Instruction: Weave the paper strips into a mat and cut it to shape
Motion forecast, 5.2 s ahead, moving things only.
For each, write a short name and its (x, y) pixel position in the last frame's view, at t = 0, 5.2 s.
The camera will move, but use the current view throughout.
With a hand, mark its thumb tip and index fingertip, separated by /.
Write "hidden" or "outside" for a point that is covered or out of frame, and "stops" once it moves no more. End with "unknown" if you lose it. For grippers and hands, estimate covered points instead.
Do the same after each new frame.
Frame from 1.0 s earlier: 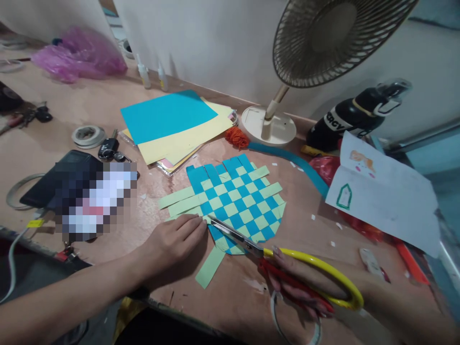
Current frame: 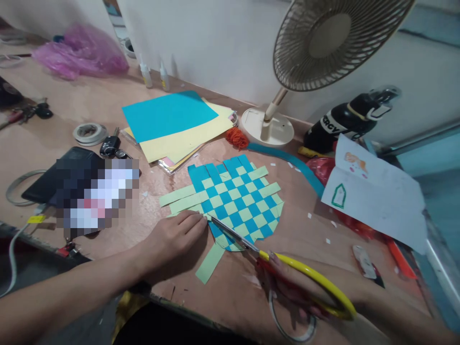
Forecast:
left hand: (197, 230)/(209, 223) (187, 247)/(206, 229)

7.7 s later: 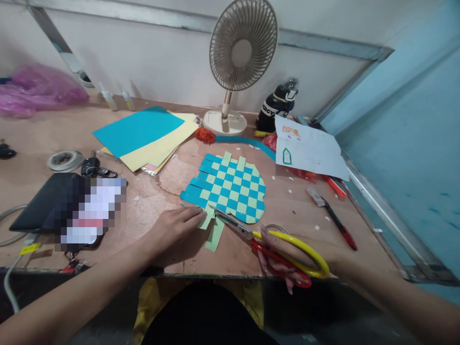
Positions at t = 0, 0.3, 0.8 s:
right hand: (257, 225)/(266, 262) (259, 225)/(270, 264) (267, 226)/(275, 266)

